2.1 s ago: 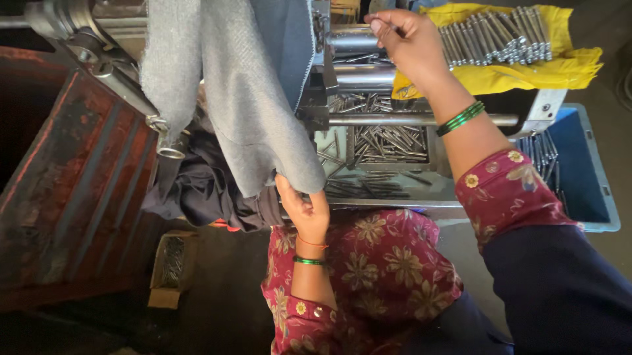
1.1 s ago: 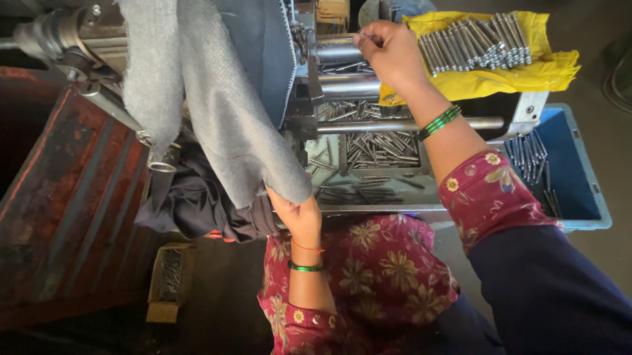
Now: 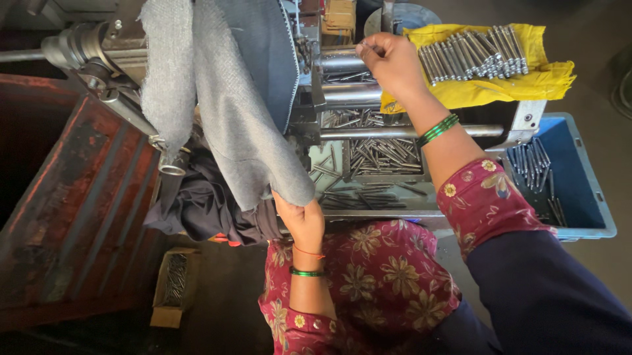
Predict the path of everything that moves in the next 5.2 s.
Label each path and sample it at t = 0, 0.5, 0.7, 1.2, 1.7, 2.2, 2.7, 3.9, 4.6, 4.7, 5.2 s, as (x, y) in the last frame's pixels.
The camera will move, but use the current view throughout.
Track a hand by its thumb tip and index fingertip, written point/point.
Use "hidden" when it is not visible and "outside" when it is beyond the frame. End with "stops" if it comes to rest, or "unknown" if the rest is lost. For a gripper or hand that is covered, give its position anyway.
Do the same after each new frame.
steel rod: (369, 49) (349, 41) (334, 59) (340, 60) (338, 58) (324, 63) (326, 60) (317, 34) hidden hidden hidden
left hand: (306, 190)/(291, 172) (307, 192)/(304, 181) (305, 194)/(292, 182) (305, 194)/(293, 182) (309, 194)/(299, 183) stops
right hand: (359, 49)/(362, 50) (340, 44)/(347, 42) (324, 36)/(327, 45) (333, 38)/(329, 43) (334, 37)/(331, 40) (311, 40)/(314, 50) (306, 30)/(303, 39) (341, 26)/(332, 27) (323, 32)/(304, 25) (322, 36)/(304, 24) (341, 36)/(314, 38)

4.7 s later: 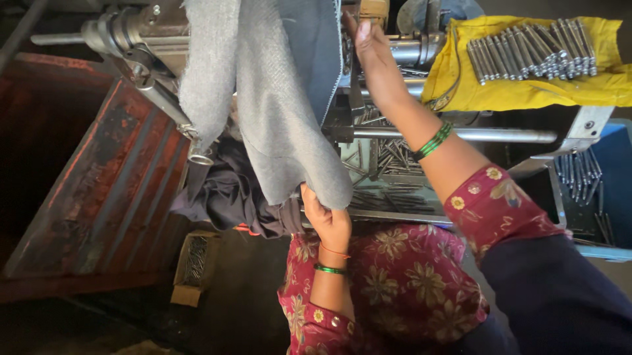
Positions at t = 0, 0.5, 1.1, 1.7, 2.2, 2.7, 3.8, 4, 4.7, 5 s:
left hand: (340, 191)/(324, 175) (334, 189)/(325, 177) (336, 193)/(308, 175) (339, 195)/(308, 172) (339, 195)/(308, 171) (342, 194)/(307, 169) (336, 192)/(318, 175) (336, 192)/(316, 175) (333, 195)/(312, 175) (336, 193)/(317, 177)
right hand: (364, 28)/(343, 14) (383, 29)/(352, 30) (378, 33)/(348, 35) (379, 33)/(348, 47) (378, 34)/(349, 53) (377, 35)/(349, 51) (377, 34)/(347, 37) (376, 34)/(346, 46) (374, 37)/(346, 57) (377, 39)/(348, 57)

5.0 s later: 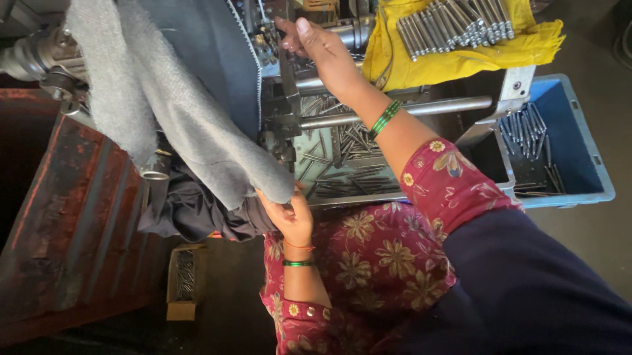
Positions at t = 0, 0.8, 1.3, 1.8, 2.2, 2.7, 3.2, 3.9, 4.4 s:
left hand: (295, 187)/(274, 174) (295, 185)/(271, 175) (296, 185)/(268, 173) (294, 185)/(264, 172) (294, 184)/(261, 170) (293, 186)/(260, 172) (292, 188)/(258, 172) (292, 187)/(255, 171) (291, 188)/(260, 170)
right hand: (305, 26)/(285, 48) (299, 28)/(279, 18) (300, 27)/(280, 18) (299, 27)/(279, 17) (299, 27)/(278, 17) (300, 27)/(280, 18) (298, 29)/(279, 20) stops

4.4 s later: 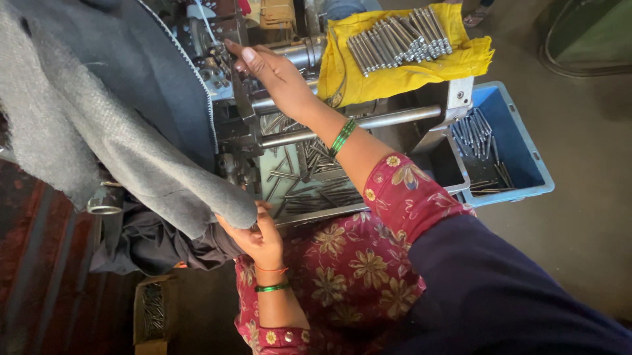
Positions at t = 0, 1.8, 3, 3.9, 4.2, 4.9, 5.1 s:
left hand: (259, 210)/(225, 195) (261, 207)/(213, 200) (264, 207)/(227, 203) stops
right hand: (247, 56)/(228, 45) (400, 16)/(404, 12) unknown

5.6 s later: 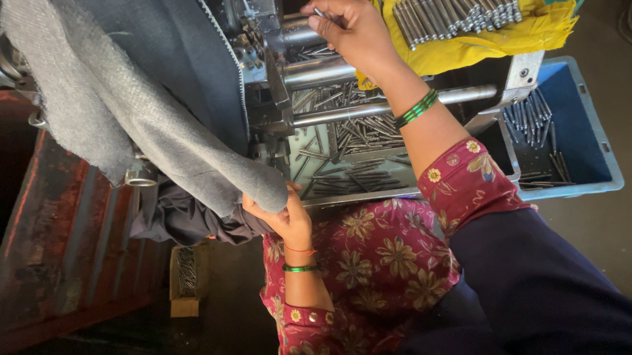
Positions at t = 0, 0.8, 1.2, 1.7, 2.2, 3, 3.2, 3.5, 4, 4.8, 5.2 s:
steel rod: (325, 16) (326, 18) (326, 10) (327, 15) (323, 14) (324, 23) (325, 8) (323, 14) (323, 10) (312, 35) (308, 32)
left hand: (286, 187)/(258, 181) (288, 188)/(259, 182) (288, 187)/(258, 184) (296, 186)/(271, 169) (297, 184)/(271, 167) (288, 191)/(246, 182) (293, 187)/(253, 176) (295, 186)/(266, 173) (297, 187)/(262, 178) (293, 189)/(268, 181) (292, 189)/(253, 181)
right hand: (310, 21)/(305, 14) (310, 24)/(307, 16) (313, 17)/(308, 7) (314, 20)/(312, 7) (311, 19)/(308, 9) (315, 29)/(309, 14) (313, 19)/(308, 7) (310, 20)/(306, 5) (308, 11)/(311, 10) (296, 1)/(293, 8) (290, 4)/(296, 18)

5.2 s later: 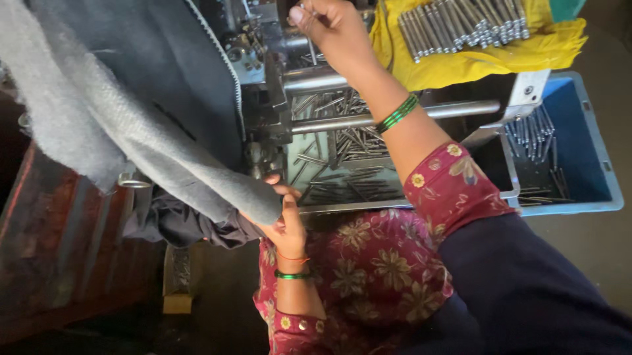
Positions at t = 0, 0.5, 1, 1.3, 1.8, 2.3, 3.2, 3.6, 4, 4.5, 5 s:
steel rod: (309, 41) (305, 40) (307, 43) (307, 43) (307, 45) (306, 44) (306, 42) (295, 50) stops
right hand: (292, 14)/(298, 28) (287, 17)/(292, 25) (289, 20)/(292, 25) (288, 20)/(292, 25) (287, 20)/(293, 25) (287, 20)/(292, 21) (292, 17)/(285, 20) (282, 28)/(281, 40) stops

